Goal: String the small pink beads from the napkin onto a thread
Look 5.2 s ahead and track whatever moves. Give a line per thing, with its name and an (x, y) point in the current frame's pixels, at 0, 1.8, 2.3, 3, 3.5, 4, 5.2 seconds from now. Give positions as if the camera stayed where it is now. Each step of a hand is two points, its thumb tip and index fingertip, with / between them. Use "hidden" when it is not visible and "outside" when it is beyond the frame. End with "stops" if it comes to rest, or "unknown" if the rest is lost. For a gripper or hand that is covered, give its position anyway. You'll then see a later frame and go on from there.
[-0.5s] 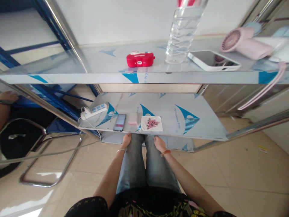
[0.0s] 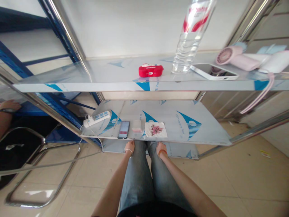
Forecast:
small clear zip bag: (136, 126) (136, 126) (136, 126) (137, 126) (136, 127) (146, 147) (153, 144)
right hand: (159, 144)/(159, 145) (151, 145)/(151, 150) (151, 145)/(151, 150) (147, 148)/(147, 154) (148, 147)/(148, 151) (146, 153)/(145, 149) (154, 146)/(153, 147)

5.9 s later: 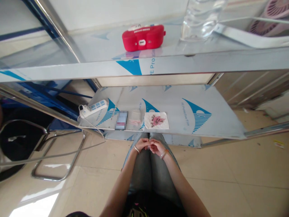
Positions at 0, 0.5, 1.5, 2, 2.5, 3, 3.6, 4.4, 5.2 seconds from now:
small clear zip bag: (149, 143) (149, 140) (151, 123) (151, 122) (155, 131) (159, 133) (149, 128) (151, 125) (149, 124)
left hand: (153, 142)/(149, 145) (152, 136)/(150, 141) (149, 119)/(149, 123) (154, 126)/(152, 118) (157, 134)/(157, 127) (161, 134)/(160, 131) (152, 128)/(148, 124) (154, 124)/(152, 120) (153, 124)/(150, 118)
right hand: (151, 141)/(151, 143) (151, 136)/(151, 138) (153, 120)/(152, 121) (152, 123)/(154, 123) (154, 131)/(155, 131) (163, 129)/(163, 130) (164, 120)/(164, 119) (156, 115)/(156, 115) (161, 122)/(162, 123)

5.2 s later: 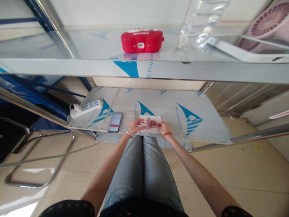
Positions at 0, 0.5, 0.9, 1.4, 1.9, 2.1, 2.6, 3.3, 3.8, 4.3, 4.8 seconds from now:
left hand: (147, 128)/(144, 121) (148, 129)/(146, 122) (147, 129)/(145, 122) (145, 129)/(144, 122) (146, 129)/(145, 121) (146, 129)/(144, 121) (145, 129)/(144, 121) (145, 129)/(144, 121) (144, 129)/(143, 122) (141, 131)/(142, 123) (141, 129)/(140, 123)
right hand: (155, 125)/(156, 126) (147, 120)/(148, 121) (154, 125)/(154, 125) (154, 127)/(153, 127) (146, 121)/(146, 121) (151, 120)/(150, 120) (153, 128)/(153, 128) (147, 118)/(147, 119) (151, 125)/(149, 124) (149, 130)/(148, 129) (149, 128)/(148, 129)

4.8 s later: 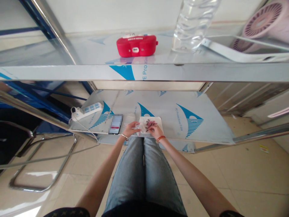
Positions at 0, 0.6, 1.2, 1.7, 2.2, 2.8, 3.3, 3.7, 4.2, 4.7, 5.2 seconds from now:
small clear zip bag: (141, 128) (143, 128) (143, 127) (141, 127) (141, 128) (141, 128) (142, 131) (142, 133) (140, 134) (144, 132) (148, 133)
left hand: (142, 130)/(140, 124) (143, 129)/(142, 125) (143, 129)/(142, 124) (143, 128)/(142, 123) (142, 130)/(141, 125) (144, 130)/(141, 125) (146, 127)/(140, 125) (142, 124)/(140, 127) (142, 125)/(140, 128) (144, 128)/(143, 129) (147, 130)/(147, 134)
right hand: (149, 130)/(149, 130) (145, 119)/(145, 120) (145, 119)/(144, 119) (148, 129)/(148, 129) (147, 131)/(148, 131) (145, 122)/(143, 122) (142, 132)/(144, 124) (144, 134)/(143, 129) (144, 137)/(144, 137) (148, 133)/(149, 133) (146, 124)/(147, 125)

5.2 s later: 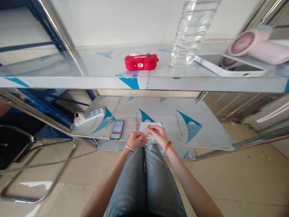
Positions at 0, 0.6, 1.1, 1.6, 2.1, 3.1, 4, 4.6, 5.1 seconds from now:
small clear zip bag: (149, 138) (152, 136) (149, 135) (150, 135) (149, 133) (148, 133) (149, 132) stops
left hand: (148, 135)/(148, 139) (149, 139)/(150, 145) (147, 132)/(147, 132) (149, 130)/(147, 131) (147, 128)/(146, 130) (149, 128)/(148, 129) (147, 127)/(147, 129) (151, 128)/(150, 129) (151, 129)/(151, 130)
right hand: (148, 129)/(148, 130) (152, 128)/(151, 129) (150, 131)/(150, 132) (152, 133)/(152, 133) (152, 130)/(151, 130) (150, 128)/(150, 129) (152, 127)/(151, 128) stops

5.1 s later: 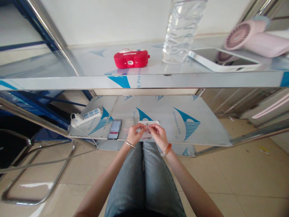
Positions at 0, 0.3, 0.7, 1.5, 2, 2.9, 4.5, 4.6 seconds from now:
small clear zip bag: (147, 133) (148, 133) (158, 140) (156, 145) (164, 144) (171, 134) (166, 112) (165, 113)
left hand: (147, 128)/(147, 129) (148, 129)/(149, 130) (156, 134)/(157, 135) (154, 141)/(153, 144) (161, 140)/(157, 144) (170, 146)/(172, 138) (161, 152)/(163, 155) (157, 146)/(159, 151)
right hand: (149, 127)/(148, 128) (150, 128)/(149, 130) (160, 133)/(159, 136) (158, 138)/(156, 140) (167, 136)/(165, 138) (174, 135)/(173, 129) (163, 118)/(162, 115) (161, 123)/(160, 120)

